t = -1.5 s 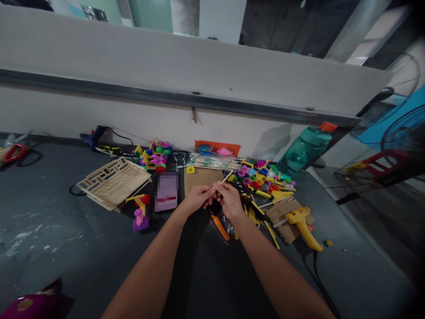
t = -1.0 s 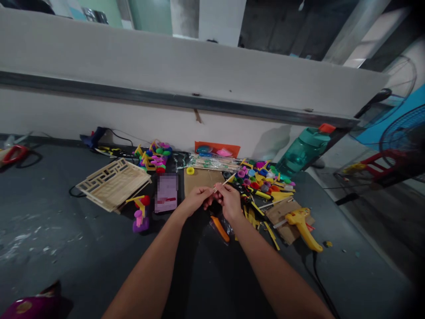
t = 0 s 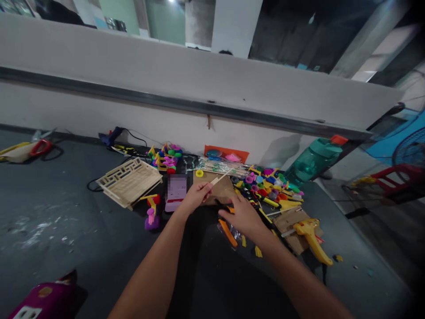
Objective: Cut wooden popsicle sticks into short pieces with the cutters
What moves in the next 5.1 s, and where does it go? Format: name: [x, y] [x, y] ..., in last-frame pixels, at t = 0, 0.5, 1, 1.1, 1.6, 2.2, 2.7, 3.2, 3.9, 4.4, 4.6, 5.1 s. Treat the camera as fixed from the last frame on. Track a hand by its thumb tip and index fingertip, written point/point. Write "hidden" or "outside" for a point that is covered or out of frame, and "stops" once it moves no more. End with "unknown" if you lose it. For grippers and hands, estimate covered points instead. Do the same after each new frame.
orange-handled cutters: [226, 222] [231, 208] [230, 202] stops
bunch of wooden popsicle sticks: [214, 182] [215, 183] [217, 184] [218, 185] [220, 190] stops
left hand: [214, 185]/[212, 194] [213, 185]/[210, 194] [214, 187]/[211, 196] [216, 189]/[213, 197] [219, 192]/[215, 200] stops
right hand: [221, 210]/[226, 201] [232, 217]/[235, 201] unknown

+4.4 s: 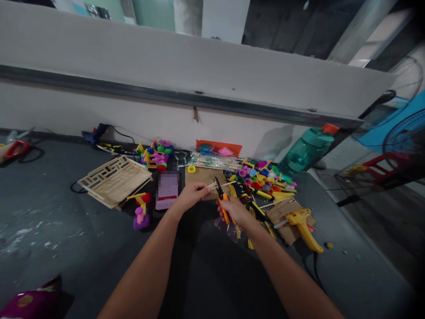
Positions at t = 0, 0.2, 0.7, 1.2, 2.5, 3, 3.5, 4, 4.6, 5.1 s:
orange-handled cutters: [222, 198] [223, 198] [223, 197] [223, 197] [226, 195] [224, 195] [220, 207] stops
bunch of wooden popsicle sticks: [212, 185] [213, 185] [213, 185] [213, 185] [214, 185] [209, 181] [213, 180] [221, 188] [221, 190] [216, 184]
left hand: [211, 189]/[207, 197] [211, 188]/[208, 196] [211, 187]/[209, 194] [212, 188]/[208, 195] [213, 188]/[210, 195] [210, 183]/[208, 191] [213, 183]/[213, 192] [219, 191]/[218, 201] [222, 195]/[220, 204] [215, 187]/[212, 196]
right hand: [219, 204]/[218, 205] [219, 205]/[218, 205] [218, 204]/[218, 203] [219, 203]/[218, 203] [220, 203]/[222, 204] [221, 202]/[220, 199] [219, 197]/[220, 189] [222, 191]/[217, 193] [223, 191]/[219, 192] [220, 192]/[220, 191]

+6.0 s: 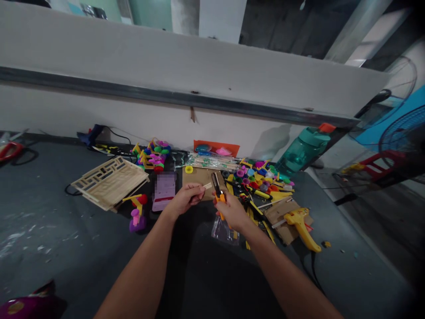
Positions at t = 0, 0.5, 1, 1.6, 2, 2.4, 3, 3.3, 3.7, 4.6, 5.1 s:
right hand: [218, 203]/[213, 195] [215, 207]/[210, 201] [215, 207]/[210, 203] stops

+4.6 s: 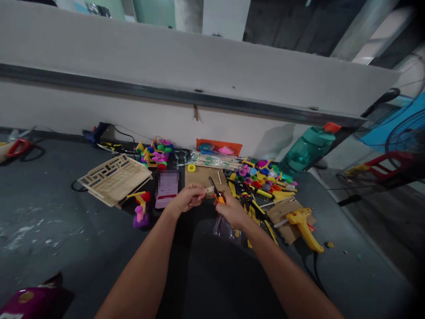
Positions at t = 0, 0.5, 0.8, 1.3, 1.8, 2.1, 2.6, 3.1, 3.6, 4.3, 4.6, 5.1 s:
orange-handled cutters: [219, 197] [219, 197] [221, 197] [221, 197] [224, 195] [224, 194] [221, 200] [222, 208] stops
bunch of wooden popsicle sticks: [209, 190] [210, 191] [211, 191] [212, 191] [213, 190] [212, 188] [213, 185] [221, 190] stops
left hand: [206, 191]/[199, 199] [207, 192]/[199, 199] [209, 191]/[200, 199] [209, 190]/[201, 198] [211, 192]/[204, 200] [209, 191]/[202, 199] [212, 188]/[208, 197] [220, 192]/[217, 202] [221, 193]/[221, 202] [222, 191]/[221, 201] [222, 191]/[220, 201] [218, 191]/[217, 198]
right hand: [219, 207]/[214, 202] [220, 207]/[215, 201] [222, 206]/[216, 200] [221, 205]/[215, 201] [221, 203]/[218, 199] [222, 203]/[217, 195] [217, 202]/[221, 189] [221, 190]/[216, 190] [224, 189]/[221, 188] stops

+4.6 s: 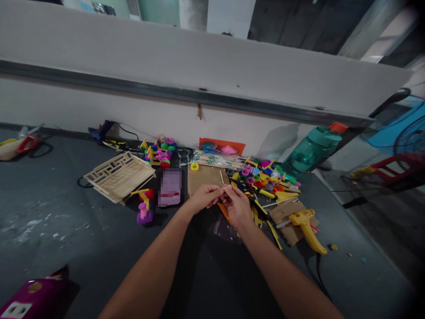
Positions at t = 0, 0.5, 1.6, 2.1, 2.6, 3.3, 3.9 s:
bunch of wooden popsicle sticks: [224, 188] [223, 189] [221, 193] [224, 190] [202, 192] [210, 201] [209, 201]
left hand: [224, 190]/[222, 200] [221, 190]/[219, 197] [223, 195]/[220, 199] [224, 192]/[220, 201] [200, 194]/[200, 206] [207, 201]/[205, 213] [207, 201]/[203, 212]
right hand: [227, 188]/[226, 185] [226, 188]/[226, 186] [226, 192]/[223, 192] [226, 192]/[223, 193] [220, 215]/[228, 194] [225, 217]/[218, 212] [221, 219]/[214, 213]

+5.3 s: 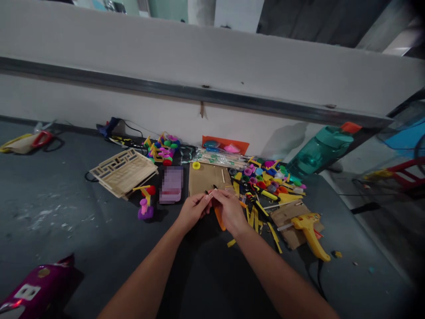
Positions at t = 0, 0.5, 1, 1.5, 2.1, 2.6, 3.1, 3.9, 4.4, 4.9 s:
orange-handled cutters: [220, 211] [220, 211] [220, 211] [219, 205] [222, 204] [220, 204] [218, 203] [217, 202] [219, 202] [230, 203]
bunch of wooden popsicle sticks: [211, 194] [213, 195] [213, 196] [202, 189] [206, 194] [206, 197] [202, 195] [204, 194] stops
left hand: [211, 196]/[210, 208] [213, 201]/[214, 206] [213, 199]/[211, 208] [203, 191]/[204, 199] [206, 197]/[206, 204] [206, 197]/[205, 206] [204, 197]/[203, 206] [205, 195]/[204, 203] [205, 195]/[206, 202] [205, 194]/[202, 205]
right hand: [214, 191]/[210, 193] [216, 191]/[214, 192] [215, 193]/[211, 195] [213, 218]/[225, 192] [225, 213]/[223, 194] [223, 214]/[221, 193] [220, 213]/[218, 195] [219, 211]/[217, 195] [219, 208]/[223, 197] [208, 197]/[203, 192]

